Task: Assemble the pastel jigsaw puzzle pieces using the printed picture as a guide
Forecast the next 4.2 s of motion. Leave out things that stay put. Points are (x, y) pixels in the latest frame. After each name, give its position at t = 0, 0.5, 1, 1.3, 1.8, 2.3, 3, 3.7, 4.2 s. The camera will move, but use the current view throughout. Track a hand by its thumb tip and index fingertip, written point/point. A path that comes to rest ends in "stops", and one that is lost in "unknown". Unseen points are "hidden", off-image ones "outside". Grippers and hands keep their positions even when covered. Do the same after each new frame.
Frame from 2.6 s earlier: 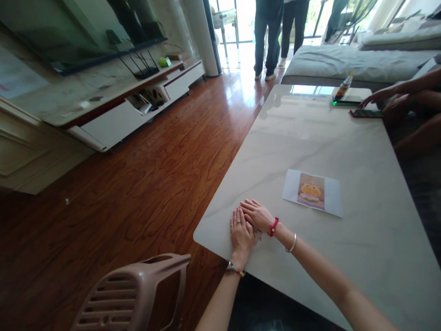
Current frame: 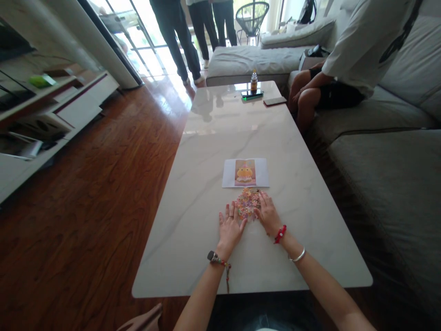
left hand: (244, 220)/(237, 205) (239, 218)/(235, 205) (243, 219)/(243, 212) (247, 216)/(250, 206) (241, 213)/(243, 204) (242, 215)/(244, 205) (248, 214)/(251, 212) (245, 209)/(247, 200) (249, 213)/(250, 211)
right hand: (254, 210)/(258, 195) (266, 227)/(267, 224) (262, 220)/(259, 213) (265, 215)/(260, 213) (262, 203)/(259, 200) (261, 203)/(260, 203) (262, 207)/(264, 207) stops

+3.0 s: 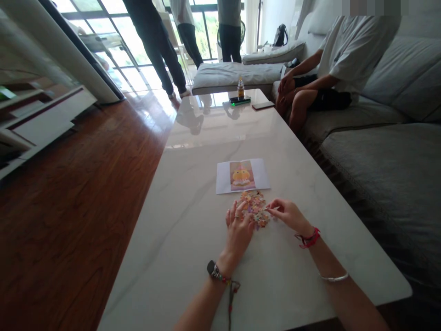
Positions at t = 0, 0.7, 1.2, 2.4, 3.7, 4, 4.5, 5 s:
left hand: (251, 221)/(254, 218) (248, 215)/(248, 205) (251, 220)/(252, 218) (250, 217)/(249, 217) (233, 221)/(231, 224) (236, 222)/(234, 226) (240, 228)/(240, 229) (248, 217)/(250, 219)
right hand: (267, 210)/(269, 210) (268, 212)/(269, 213) (266, 212)/(270, 211) (268, 200)/(264, 195) (278, 202)/(277, 204) (277, 201)/(270, 201) (280, 205)/(280, 205) (274, 208)/(271, 205)

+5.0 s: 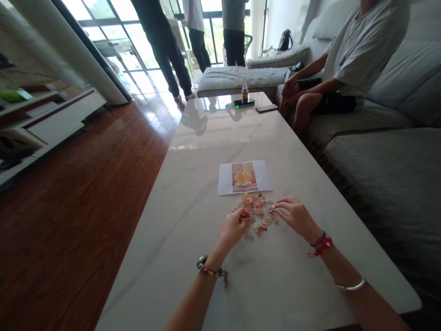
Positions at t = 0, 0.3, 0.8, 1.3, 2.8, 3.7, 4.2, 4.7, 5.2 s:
pinkish jigsaw piece: hidden hidden hidden hidden (257, 226) (260, 253) stops
beige jigsaw piece: hidden hidden hidden hidden (241, 226) (246, 252) (240, 247) hidden hidden
left hand: (248, 220)/(250, 222) (248, 219)/(251, 221) (248, 221)/(252, 223) (247, 222)/(251, 223) (241, 228)/(245, 228) (245, 258)/(248, 253) (238, 250)/(239, 241) (255, 232)/(256, 229) (251, 225)/(253, 227)
right hand: (275, 211)/(272, 208) (262, 212)/(260, 212) (271, 217)/(265, 214) (270, 224)/(267, 223) (261, 228)/(258, 227) (264, 255)/(261, 253) (265, 245)/(261, 240) (280, 224)/(276, 215) (277, 222)/(276, 223)

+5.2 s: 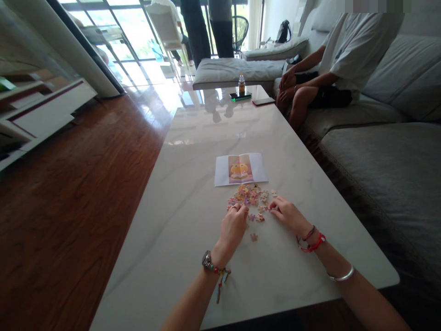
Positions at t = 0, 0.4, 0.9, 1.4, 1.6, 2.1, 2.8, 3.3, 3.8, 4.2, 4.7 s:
pinkish jigsaw piece: hidden hidden hidden hidden (253, 185) (256, 183) (255, 232) (258, 234) stops
left hand: (246, 213)/(248, 215) (245, 212)/(248, 211) (235, 207)/(237, 203) (232, 205)/(236, 195) (240, 222)/(245, 213) (253, 242)/(253, 234) (256, 244)/(253, 233) (253, 240)/(251, 233) (253, 253)/(258, 239) (250, 252)/(259, 239) (245, 243)/(250, 232)
right hand: (271, 211)/(270, 211) (272, 214)/(270, 214) (266, 200)/(263, 198) (252, 188)/(252, 189) (254, 187)/(252, 188) (257, 185)/(255, 187) (260, 229)/(256, 233) (262, 231)/(259, 235) (261, 233)/(260, 236) (264, 240)/(258, 240) (263, 240)/(259, 238)

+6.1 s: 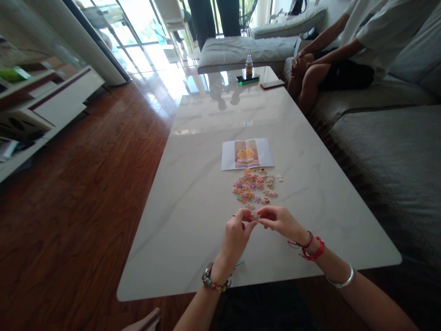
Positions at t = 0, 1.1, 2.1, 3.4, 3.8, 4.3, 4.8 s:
pastel jigsaw piece: hidden hidden hidden hidden hidden (259, 204) (258, 220)
left hand: (255, 223)/(252, 217) (252, 223)/(253, 218) (242, 194)/(243, 192) (258, 185)/(258, 185) (251, 191)/(253, 189) (259, 204)/(258, 204) (257, 223)/(254, 222)
right hand: (258, 222)/(256, 217) (259, 218)/(257, 221) (276, 181)/(275, 181) (277, 185)/(274, 182) (268, 185)/(267, 183) (259, 209)/(259, 204) (258, 225)/(262, 225)

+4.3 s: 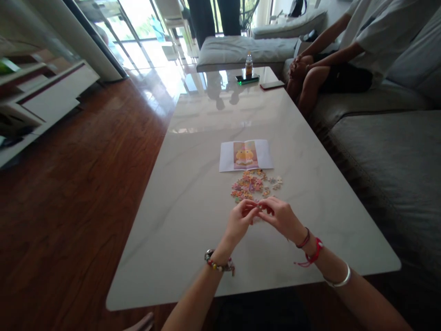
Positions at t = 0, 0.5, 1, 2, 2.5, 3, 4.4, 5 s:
pastel jigsaw piece: (258, 208) (257, 225) (253, 225) hidden hidden hidden hidden hidden
pale jigsaw piece: hidden hidden hidden (277, 179) (281, 178) (256, 226) (255, 223) (253, 226)
left hand: (258, 209)/(257, 208) (255, 228)/(253, 226) (248, 229)/(250, 227) (243, 191)/(245, 189) (242, 195)/(245, 190) (253, 228)/(255, 222) (251, 227)/(254, 224) (247, 182)/(249, 180)
right hand: (258, 213)/(258, 208) (256, 230)/(260, 230) (257, 231)/(255, 228) (279, 195)/(276, 193) (282, 181)/(279, 182) (262, 227)/(258, 220) (259, 225)/(257, 226) (260, 176)/(259, 180)

